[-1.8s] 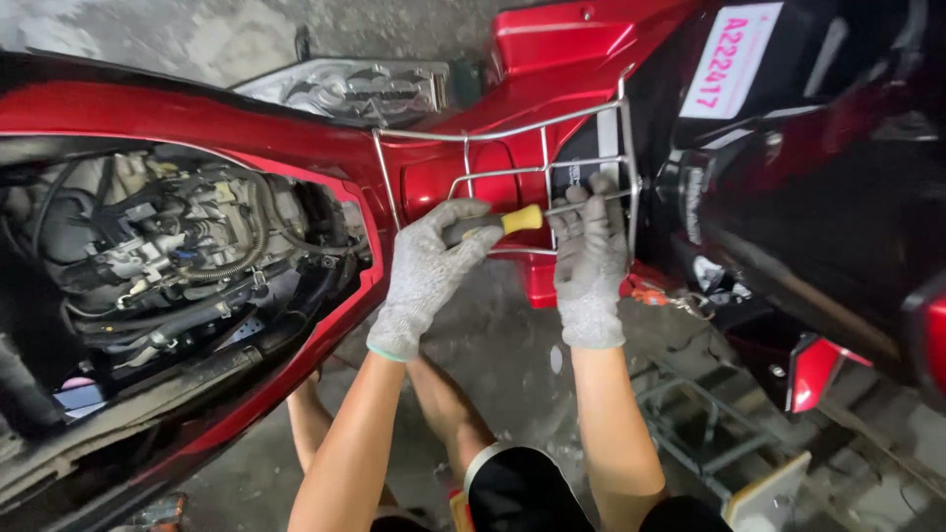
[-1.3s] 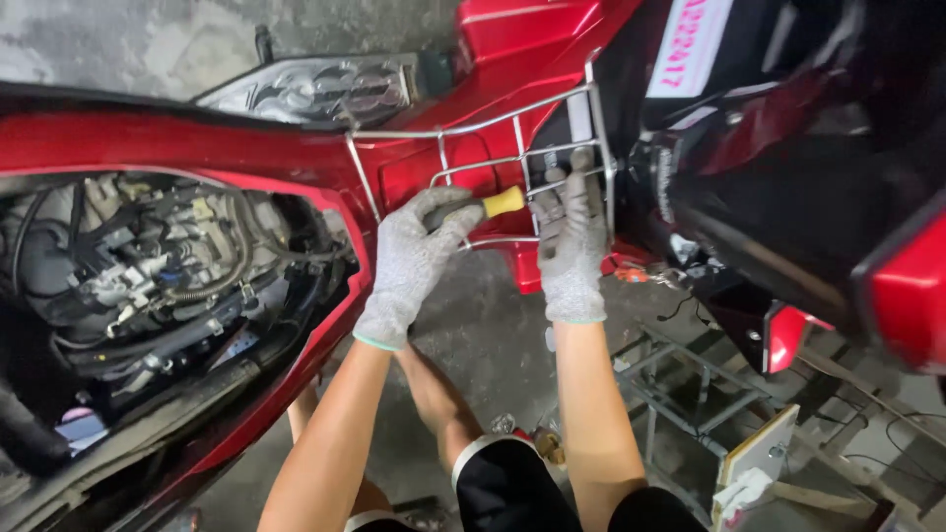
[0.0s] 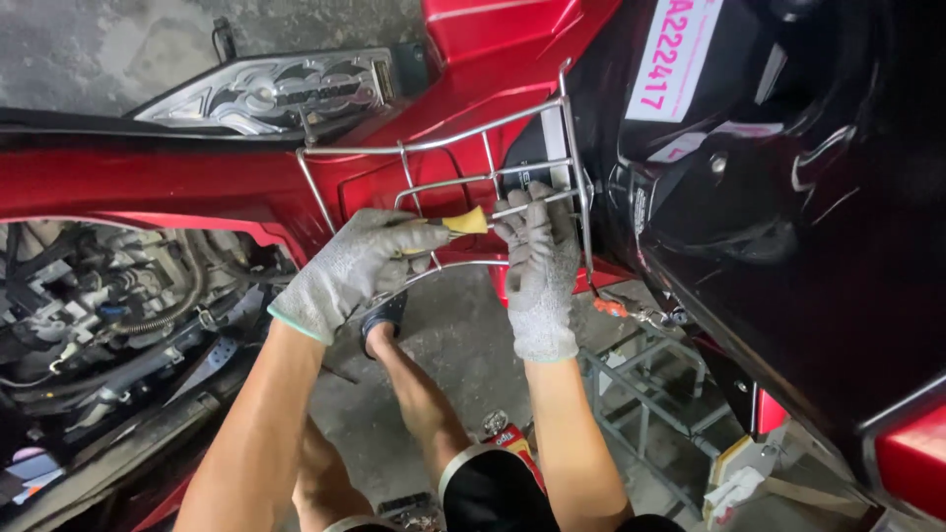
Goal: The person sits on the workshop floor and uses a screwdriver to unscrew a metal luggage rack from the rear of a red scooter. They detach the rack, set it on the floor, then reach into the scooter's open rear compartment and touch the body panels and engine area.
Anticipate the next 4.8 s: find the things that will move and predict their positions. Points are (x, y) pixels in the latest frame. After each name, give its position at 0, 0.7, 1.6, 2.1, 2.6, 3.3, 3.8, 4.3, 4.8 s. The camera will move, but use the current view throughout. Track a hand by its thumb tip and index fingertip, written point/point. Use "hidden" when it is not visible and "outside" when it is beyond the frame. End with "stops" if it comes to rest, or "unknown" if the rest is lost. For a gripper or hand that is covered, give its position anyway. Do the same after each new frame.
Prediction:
yellow and grey screwdriver: (466, 223) (469, 235) (466, 235) (466, 233) (467, 237) (465, 233) (470, 248) (465, 238) (465, 240)
left hand: (440, 234)/(445, 233) (382, 247)/(397, 268) (379, 257)/(396, 249) (386, 277)/(395, 241) (381, 282)/(377, 244) (381, 275)/(376, 241) (395, 297)/(377, 243) (395, 288)/(371, 237) (377, 265)/(373, 229)
right hand: (543, 205)/(536, 184) (538, 209)/(529, 190) (545, 215)/(540, 189) (537, 211)/(535, 188) (540, 210)/(540, 187) (532, 209)/(529, 195) (530, 211)/(525, 200) (524, 216)/(517, 199) (520, 217)/(518, 205)

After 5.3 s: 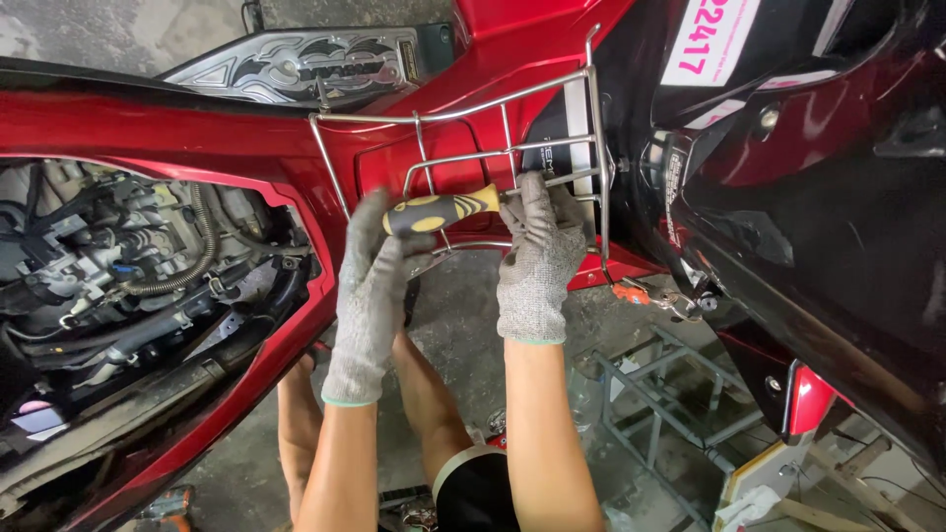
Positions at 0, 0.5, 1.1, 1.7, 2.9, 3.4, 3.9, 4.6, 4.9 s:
yellow and grey screwdriver: (477, 202) (479, 210) (421, 205) (398, 286) (394, 281) (390, 281) (389, 305) (307, 402) (332, 419)
metal wire luggage rack: (473, 167) (473, 167) (473, 167) (482, 189) (478, 186) (478, 192) (476, 186) (477, 191) (475, 201)
left hand: (390, 219)/(385, 182) (394, 233)/(401, 205) (337, 244)/(356, 214) (303, 310)/(330, 287) (295, 298)/(330, 275) (289, 298)/(326, 273) (290, 293)/(327, 274) (332, 399)/(328, 379) (358, 419)/(359, 411)
right hand: (540, 184)/(537, 179) (546, 184)/(542, 175) (568, 241)/(603, 217) (603, 213)/(624, 184) (599, 221)/(619, 193) (597, 230)/(615, 202) (591, 220)/(612, 192) (594, 242)/(619, 204) (594, 254)/(615, 220)

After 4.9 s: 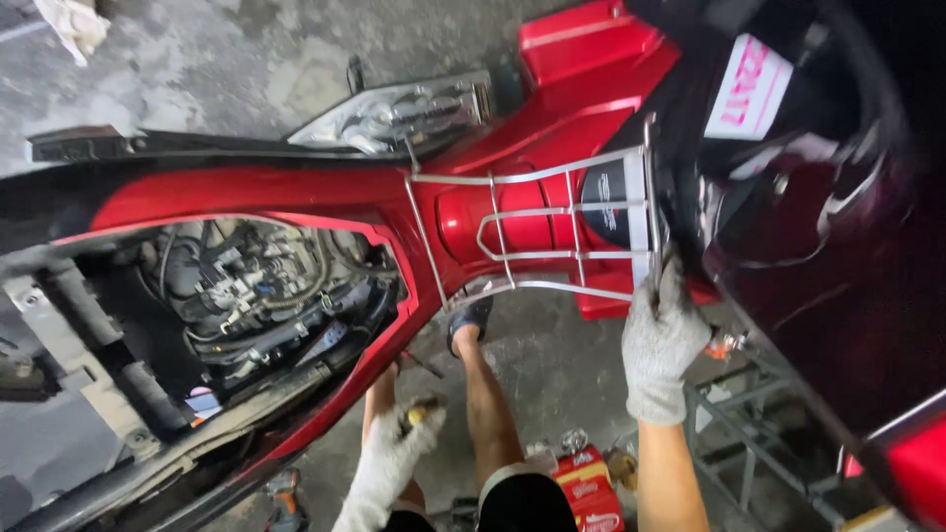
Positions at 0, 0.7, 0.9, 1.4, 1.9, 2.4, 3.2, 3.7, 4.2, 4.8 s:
yellow and grey screwdriver: (415, 418) (387, 481) (387, 477) (387, 463) (391, 361) (358, 446) (277, 521) outside hidden hidden
metal wire luggage rack: (540, 232) (538, 223) (543, 212) (544, 244) (536, 271) (505, 311) (515, 362) outside hidden hidden
left hand: (436, 420)/(437, 414) (400, 466)/(388, 458) (397, 464)/(386, 472) (405, 455)/(402, 431) (417, 347)/(403, 317) (372, 392)/(359, 352) (299, 430)/(313, 386) outside unknown
right hand: (653, 281)/(673, 249) (646, 270)/(673, 241) (655, 267)/(683, 241) (675, 294)/(688, 274) (682, 320)/(688, 299) (674, 382)/(691, 348) outside unknown

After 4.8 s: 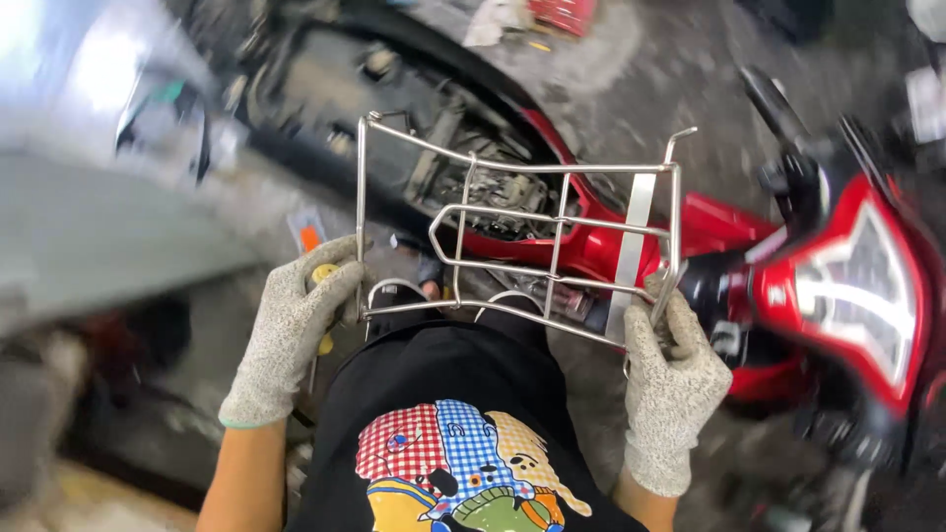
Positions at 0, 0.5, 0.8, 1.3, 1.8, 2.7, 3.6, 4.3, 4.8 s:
yellow and grey screwdriver: (325, 337) (328, 513) (273, 504) (313, 420) (324, 398) (349, 368) (351, 417) (345, 409) (340, 403)
metal wire luggage rack: (517, 241) (410, 328) (349, 390) (361, 357) (353, 346) (380, 326) (389, 323) (358, 343) (375, 338)
left hand: (356, 269)/(369, 246) (305, 443)/(311, 423) (291, 483)/(289, 485) (322, 410)/(322, 416) (329, 388)/(328, 394) (353, 360)/(352, 366) (350, 406)/(354, 412) (322, 378)/(314, 381) (317, 383)/(314, 387)
right hand: (631, 313)/(659, 279) (503, 305)/(499, 274) (412, 360)/(410, 345) (397, 327)/(393, 324) (370, 321)/(368, 320) (395, 306)/(392, 302) (386, 301)/(388, 296) (315, 328)/(313, 324) (326, 365)/(328, 362)

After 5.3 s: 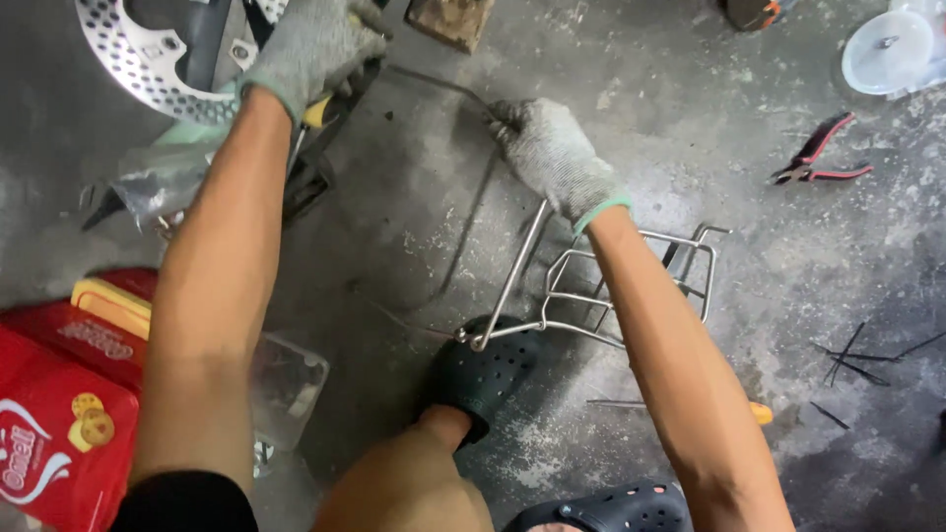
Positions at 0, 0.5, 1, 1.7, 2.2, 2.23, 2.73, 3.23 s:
yellow and grey screwdriver: (315, 112) (309, 101) (303, 109) (340, 140) (332, 143) (330, 146) (542, 149) hidden
left hand: (384, 44)/(378, 33) (371, 21)/(359, 24) (373, 19)/outside (418, 61)/(405, 73) (411, 52)/(399, 57) (408, 52)/(394, 53) (596, 159)/(578, 61) unknown
right hand: (495, 124)/(490, 111) (490, 124)/(485, 116) (495, 121)/(495, 121) (511, 130)/(504, 114) (588, 114)/(576, 108) (616, 117)/(600, 108) (876, 482)/(830, 456) unknown

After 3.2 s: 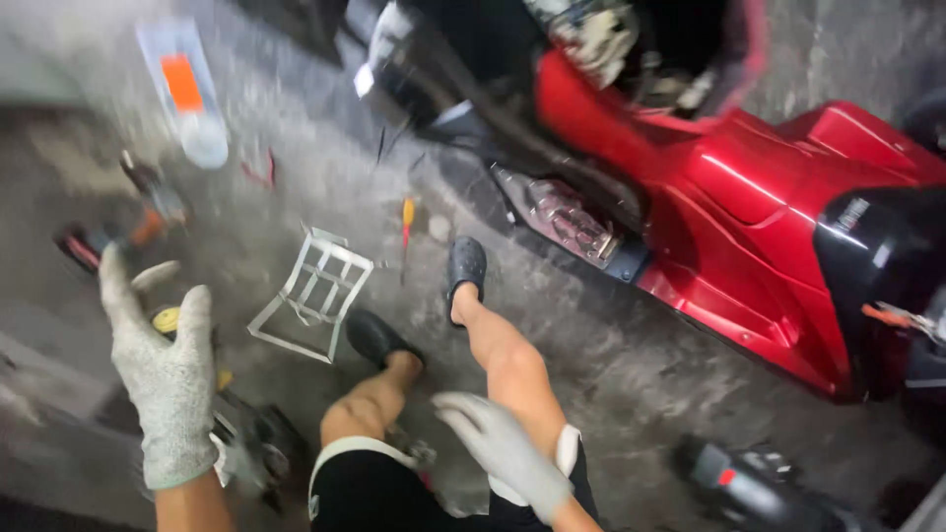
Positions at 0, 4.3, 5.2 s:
yellow and grey screwdriver: (174, 325) hidden (274, 392)
metal wire luggage rack: (313, 293) (313, 293) (340, 276)
left hand: (207, 292)/(112, 246) (217, 471)/(201, 457) (232, 383)/(237, 379)
right hand: (449, 413)/(442, 398) (216, 468)/(222, 463) (205, 355)/(191, 362)

